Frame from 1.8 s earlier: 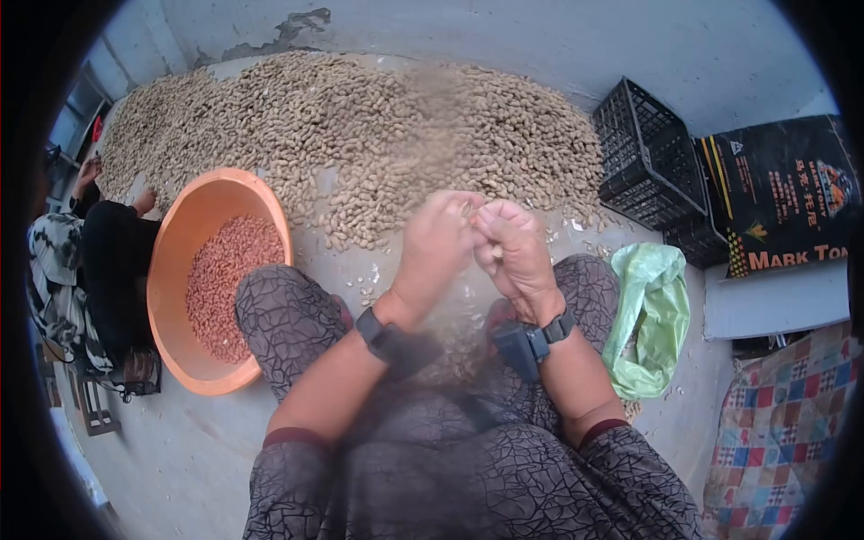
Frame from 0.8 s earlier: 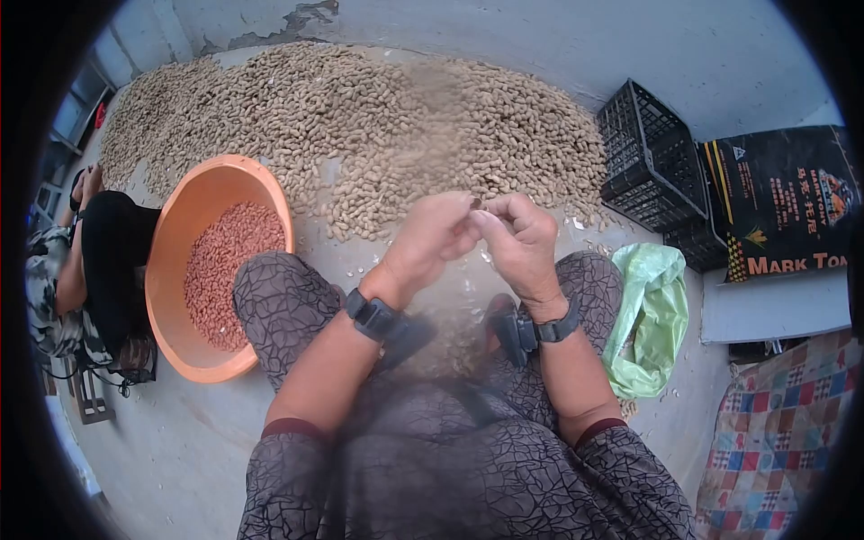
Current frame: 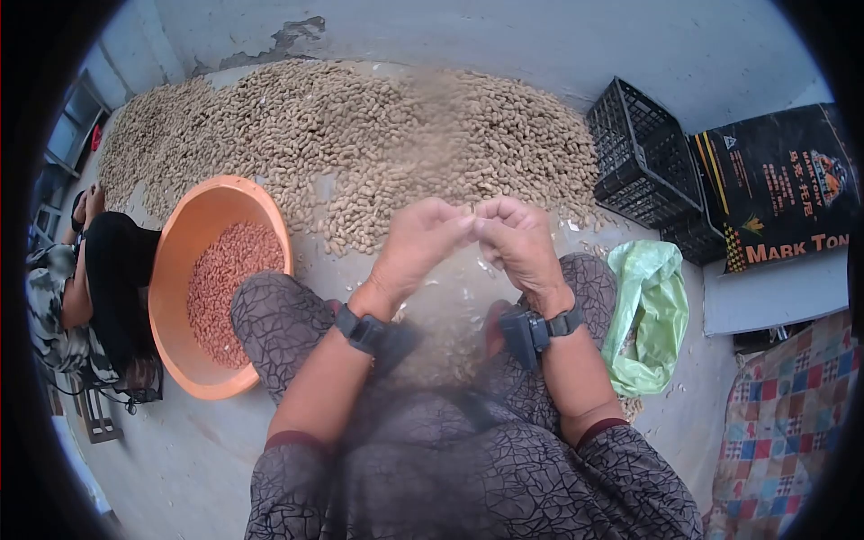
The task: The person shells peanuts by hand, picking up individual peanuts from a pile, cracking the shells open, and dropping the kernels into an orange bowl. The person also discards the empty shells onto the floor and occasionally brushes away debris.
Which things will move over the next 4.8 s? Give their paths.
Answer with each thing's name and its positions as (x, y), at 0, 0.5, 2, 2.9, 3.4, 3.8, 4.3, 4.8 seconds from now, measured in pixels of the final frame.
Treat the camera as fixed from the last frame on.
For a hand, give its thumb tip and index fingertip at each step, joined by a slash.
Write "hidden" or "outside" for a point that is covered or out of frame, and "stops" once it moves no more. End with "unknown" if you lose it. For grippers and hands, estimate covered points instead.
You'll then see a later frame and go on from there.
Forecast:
peanut pod: hidden hidden (509, 266) (507, 257) (476, 230) (465, 216) (475, 219) (476, 221)
left hand: (468, 217)/(466, 220) (459, 219)/(463, 233) (476, 234)/(483, 237) (467, 231)/(472, 238) (469, 231)/(478, 230) (453, 213)/(464, 216) (466, 225)/(483, 226) (471, 231)/(495, 234)
right hand: (478, 222)/(476, 222) (477, 227)/(476, 231) (481, 230)/(466, 223) (504, 200)/(481, 232) (484, 205)/(470, 231) (469, 224)/(471, 234) (467, 235)/(470, 235) (476, 231)/(469, 244)

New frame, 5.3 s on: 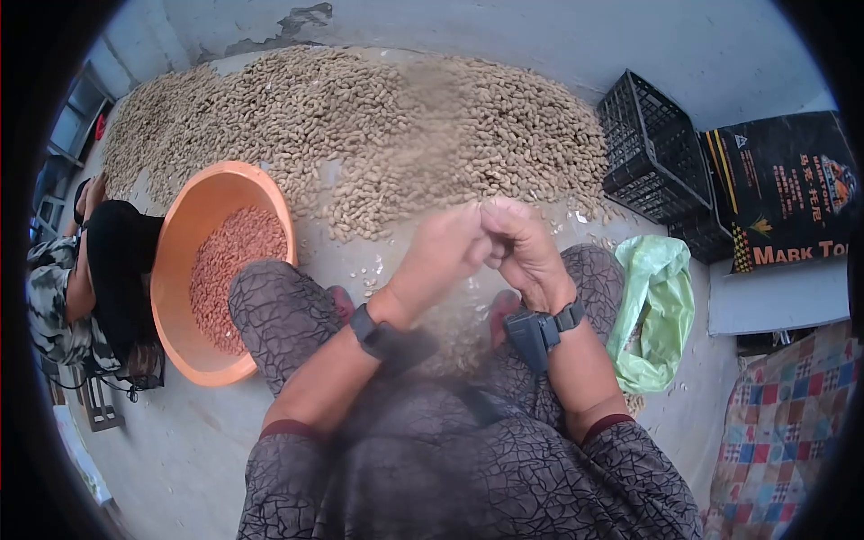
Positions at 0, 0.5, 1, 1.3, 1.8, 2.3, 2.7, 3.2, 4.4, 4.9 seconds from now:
peanut pod: (485, 211) (486, 213) (477, 199) hidden hidden hidden hidden hidden (465, 217) (480, 205)
left hand: (480, 210)/(501, 231) (463, 207)/(490, 222) (461, 194)/(488, 203) (466, 199)/(490, 195) (474, 205)/(491, 194) (469, 207)/(484, 210) (449, 206)/(465, 214) (447, 206)/(462, 214) (439, 193)/(450, 219) (470, 207)/(472, 227)
right hand: (486, 209)/(478, 219) (476, 218)/(465, 225) (481, 206)/(470, 218) (484, 199)/(480, 214) (486, 196)/(476, 212) (478, 207)/(473, 219) (462, 210)/(462, 224) (467, 207)/(464, 227) (475, 199)/(473, 210) (484, 198)/(484, 205)

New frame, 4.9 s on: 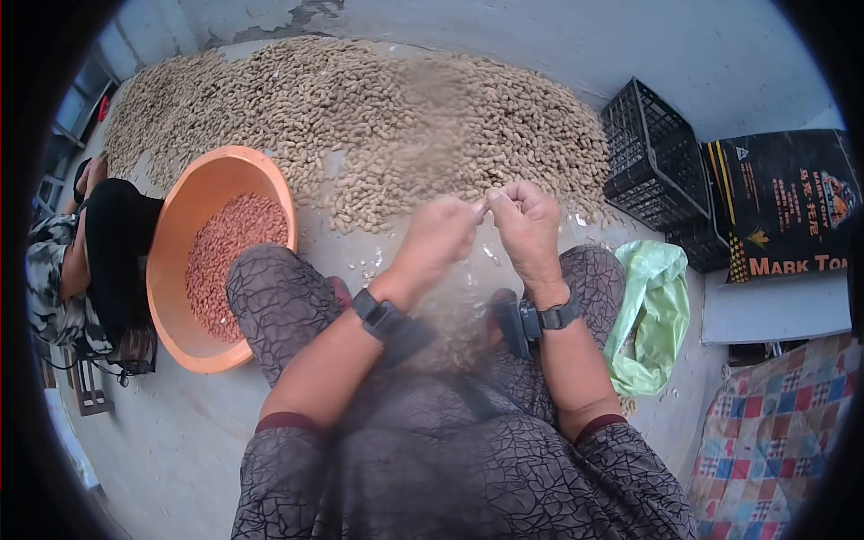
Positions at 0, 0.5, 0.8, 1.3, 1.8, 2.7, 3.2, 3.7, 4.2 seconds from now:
left hand: (479, 201)/(479, 221) (474, 215)/(481, 222) (468, 218)/(479, 223) (470, 197)/(480, 206) (496, 232)/(500, 229) (480, 211)/(480, 203) (476, 223)/(480, 227) (474, 210)/(484, 208) (477, 213)/(484, 206)
right hand: (494, 193)/(493, 200) (477, 212)/(475, 217) (490, 199)/(488, 206) (498, 184)/(469, 227) (516, 180)/(485, 221) (493, 205)/(488, 206) (491, 223)/(489, 225) (502, 205)/(503, 201) (501, 213)/(497, 209)

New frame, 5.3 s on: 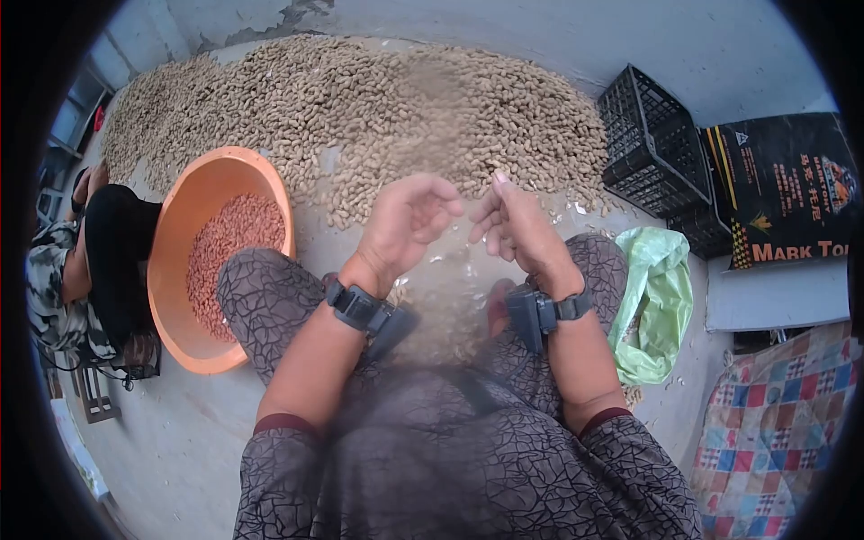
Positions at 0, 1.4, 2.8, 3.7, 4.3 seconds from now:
left hand: (431, 180)/(449, 189) (475, 203)/(481, 199) (466, 198)/(468, 190) (464, 212)/(476, 208) (464, 208)/(464, 215)
right hand: (499, 175)/(478, 216) (493, 194)/(484, 194) (483, 200)/(482, 193) (479, 209)/(472, 208) (474, 207)/(469, 210)

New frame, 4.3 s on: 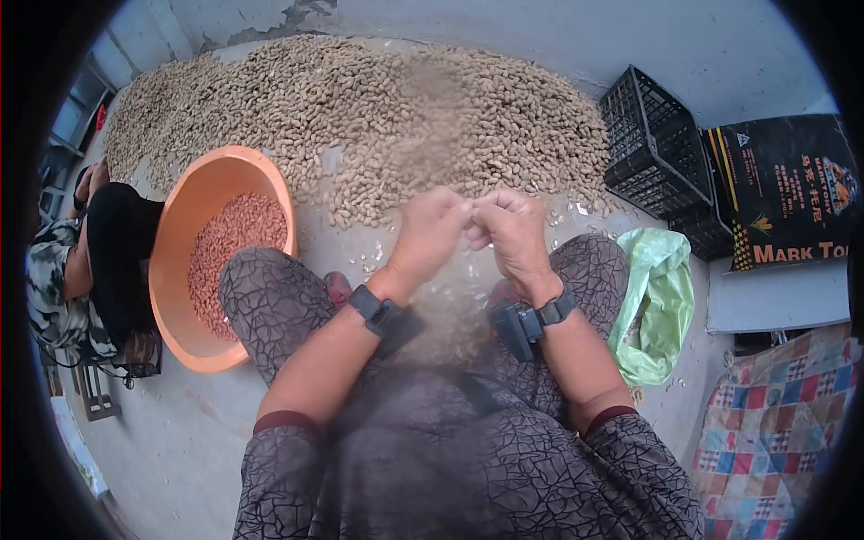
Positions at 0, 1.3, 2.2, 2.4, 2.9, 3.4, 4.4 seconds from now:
handful of peanut pods: hidden hidden hidden hidden (472, 176) (462, 170) (523, 186)
left hand: (466, 208)/(466, 215) (423, 168)/(441, 181) (306, 110)/(331, 110) (311, 110)/(327, 115) (330, 110)/(343, 123) (349, 102)/(376, 106) (491, 170)/(496, 178)
right hand: (476, 207)/(471, 209) (533, 175)/(521, 186) (490, 196)/(475, 207) (490, 193)/(478, 206) (479, 169)/(469, 170) (466, 156)/(452, 152) (521, 160)/(510, 156)

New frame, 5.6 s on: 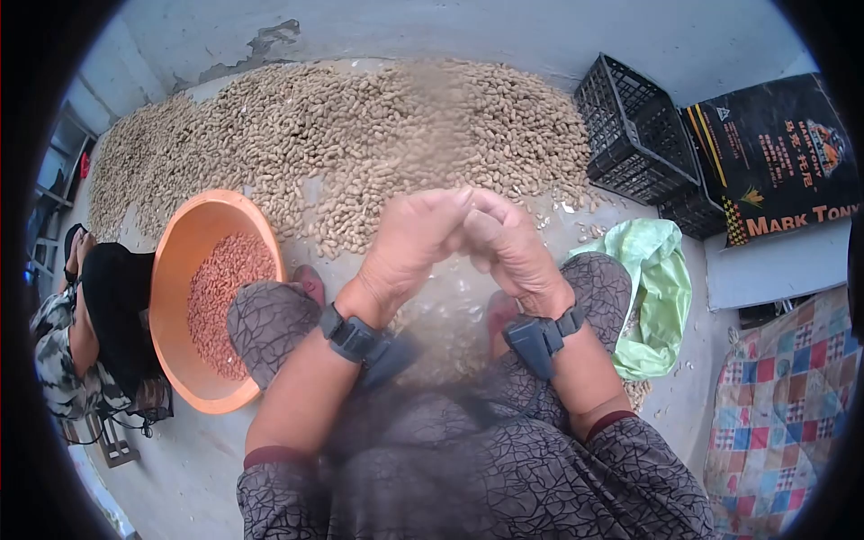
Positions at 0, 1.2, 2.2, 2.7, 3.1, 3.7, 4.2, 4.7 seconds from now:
peanut pod: hidden hidden (455, 209) (451, 234) (475, 223) hidden hidden hidden
left hand: (467, 191)/(480, 213) (473, 192)/(491, 208) (439, 199)/(454, 197) (440, 212)/(453, 243) (451, 219)/(462, 245) (473, 240)/(480, 231) (445, 213)/(453, 223) (447, 220)/(458, 229)
right hand: (472, 209)/(448, 204) (477, 193)/(462, 217) (467, 202)/(458, 214) (461, 231)/(465, 240) (478, 214)/(478, 227) (485, 208)/(474, 225) (495, 195)/(477, 204) (470, 221)/(470, 217)

